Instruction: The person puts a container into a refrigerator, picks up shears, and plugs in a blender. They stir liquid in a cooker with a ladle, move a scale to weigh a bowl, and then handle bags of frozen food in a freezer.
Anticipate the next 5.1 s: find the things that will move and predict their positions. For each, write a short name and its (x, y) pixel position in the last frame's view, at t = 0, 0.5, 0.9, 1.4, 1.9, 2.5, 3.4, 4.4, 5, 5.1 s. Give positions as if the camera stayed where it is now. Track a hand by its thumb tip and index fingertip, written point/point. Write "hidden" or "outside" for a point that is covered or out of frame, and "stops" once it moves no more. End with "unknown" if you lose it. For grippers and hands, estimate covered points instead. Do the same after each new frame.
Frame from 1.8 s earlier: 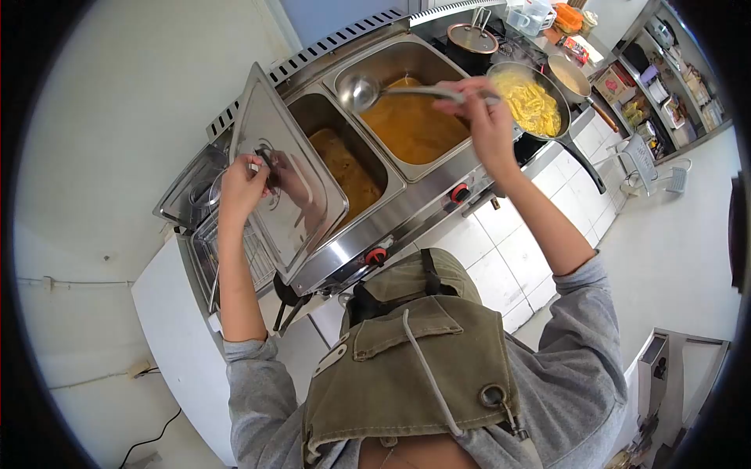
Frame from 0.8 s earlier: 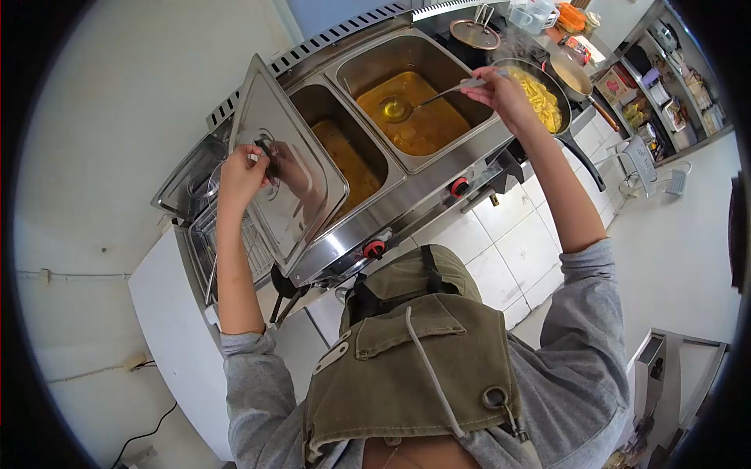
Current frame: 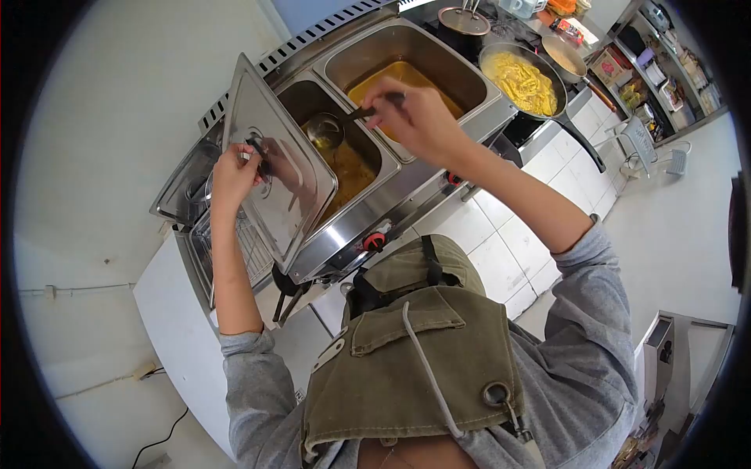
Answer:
steel ladle: (344, 121) (405, 62) (430, 99) (405, 95) (356, 113) (396, 63) (406, 97) (357, 136) (432, 97) (422, 108)
right hand: (385, 100)/(377, 105) (464, 57)/(451, 57) (459, 76)/(452, 80) (464, 55)/(453, 57) (412, 58)/(401, 68) (463, 57)/(451, 59) (466, 62)/(455, 63) (411, 165)/(396, 158) (462, 75)/(455, 79) (458, 77)/(450, 82)

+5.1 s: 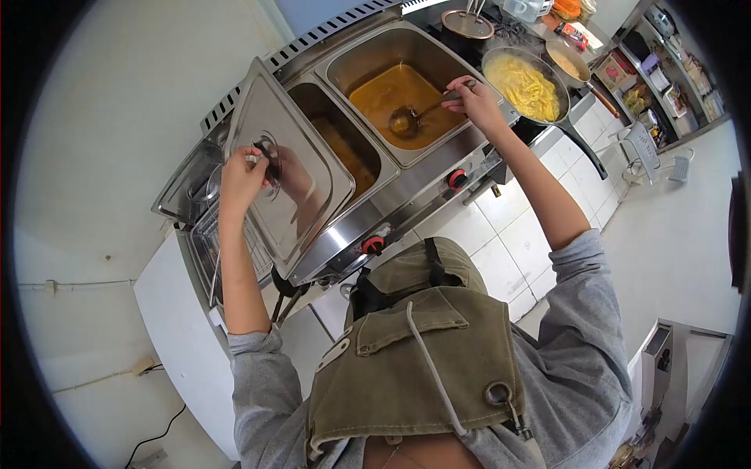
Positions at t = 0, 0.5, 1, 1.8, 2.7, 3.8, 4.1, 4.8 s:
steel ladle: (422, 113) (417, 100) (375, 117) (372, 152) (382, 113) hidden hidden hidden
left hand: (262, 159)/(258, 154) (261, 161)/(257, 157) (255, 159)/(252, 156) (255, 162)/(252, 157) (293, 153)/(279, 145) (242, 375)/(234, 372) (261, 373)/(244, 376) (479, 386)/(484, 382)
right hand: (460, 82)/(451, 87) (481, 63)/(469, 66) (434, 62)/(422, 69) (426, 187)/(418, 181) (426, 134)/(420, 131) (226, 265)/(222, 250) (224, 275)/(214, 258) outside

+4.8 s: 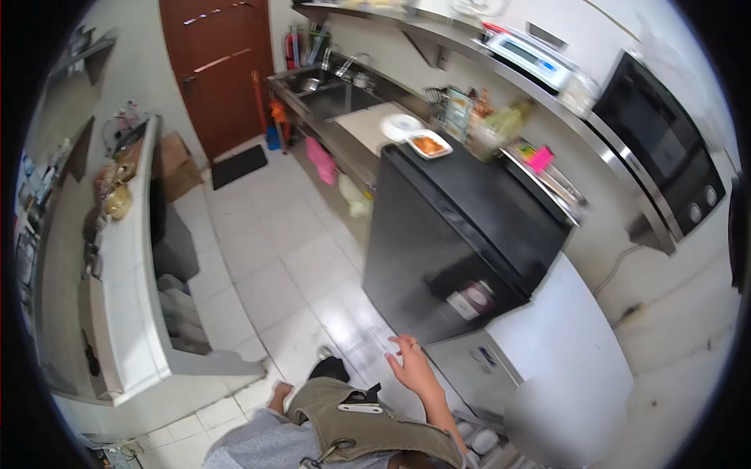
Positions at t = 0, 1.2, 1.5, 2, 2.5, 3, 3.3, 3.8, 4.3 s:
small rectangular steel container: hidden (556, 40) (502, 14) (468, 32) stops
white digital kitchen scale: (530, 53) (530, 53) (530, 53) (530, 53) (530, 53) (534, 58) (530, 54) (498, 32) (481, 59)
left hand: (292, 386)/(287, 385) (291, 221)/(293, 224) (309, 198)/(310, 200) (307, 169)/(306, 170) (352, 74)/(352, 69) (369, 103)/(371, 100) (392, 85)/(395, 81) (458, 38)/(480, 49) (440, 43)/(467, 46)
right hand: (394, 352)/(399, 336) (533, 26)/(538, 25) (487, 6)/(492, 5) (463, 26)/(466, 23) (536, 62)/(545, 82) (552, 70)/(553, 80) (542, 62)/(548, 76) (507, 36)/(512, 48) (458, 73)/(481, 90)

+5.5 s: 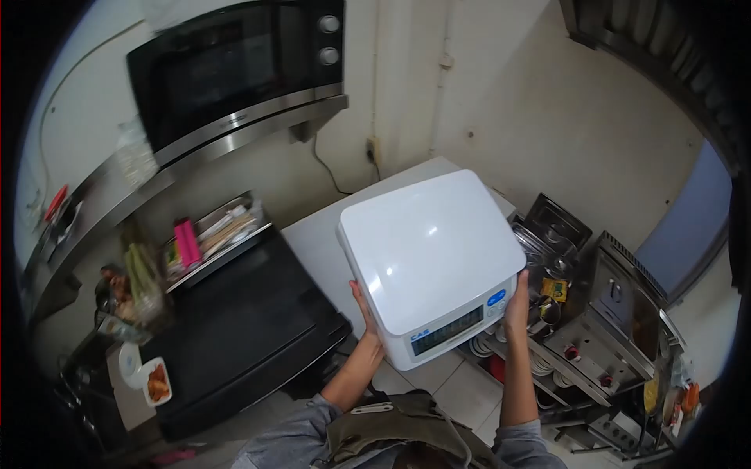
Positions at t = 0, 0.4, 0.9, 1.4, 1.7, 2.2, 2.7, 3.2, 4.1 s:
white digital kitchen scale: (432, 263) (401, 261) (385, 255) (378, 250) (379, 248) (379, 248) hidden hidden hidden
right hand: (518, 273)/(493, 272) (462, 253)/(457, 270) (432, 243)/(428, 256) (426, 240)/(430, 256) (430, 268)/(433, 272) (433, 411)/(439, 409) (400, 434)/(403, 427) outside unknown

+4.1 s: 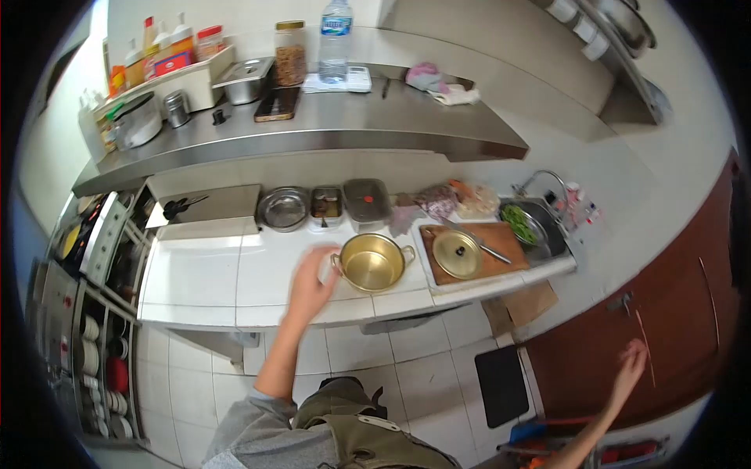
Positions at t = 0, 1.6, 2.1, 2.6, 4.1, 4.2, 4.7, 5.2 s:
steel mixing bowl: (624, 23) hidden hidden hidden (235, 436) (200, 448) (119, 459) (94, 437)

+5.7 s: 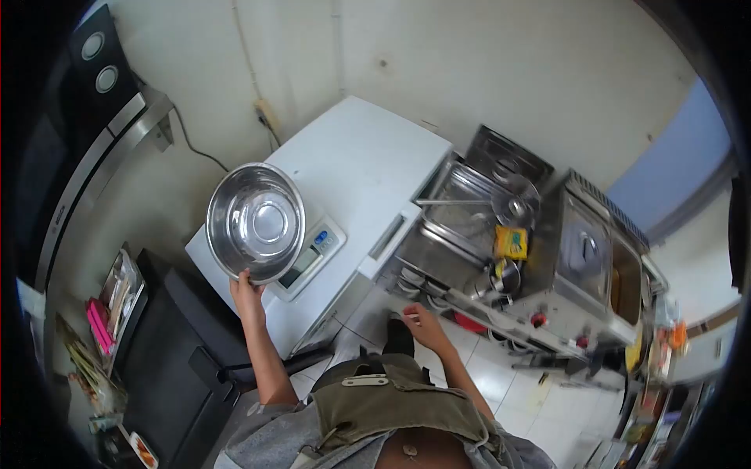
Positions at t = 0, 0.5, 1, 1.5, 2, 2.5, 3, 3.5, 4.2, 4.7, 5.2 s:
white digital kitchen scale: (303, 250) (303, 250) (299, 254) (273, 286) (182, 414) (171, 406) (164, 392) (149, 380) stops
steel mixing bowl: (256, 223) (252, 212) (257, 215) (210, 219) (107, 376) (108, 387) (105, 390) stops
white chest freezer lid: (340, 188) (340, 188) (340, 188) (340, 188) (340, 188) (340, 188) (340, 188) (301, 221) (221, 148) (218, 139) (217, 147)
left hand: (246, 269)/(246, 262) (239, 253)/(241, 255) (237, 262)/(249, 253) (155, 323)/(177, 297) (114, 430)/(118, 413) (124, 429)/(127, 415) (125, 443)/(125, 427) outside outside (214, 443)/(200, 438) (202, 386)/(195, 389)
right hand: (405, 317)/(407, 310) (347, 227)/(344, 221) (315, 198)/(305, 207) (290, 174)/(275, 187) (160, 339)/(165, 339) (145, 355)/(152, 351) (177, 323)/(179, 317) (382, 272)/(379, 257) (259, 82)/(251, 65) (248, 68)/(230, 46) (272, 186)/(263, 175)

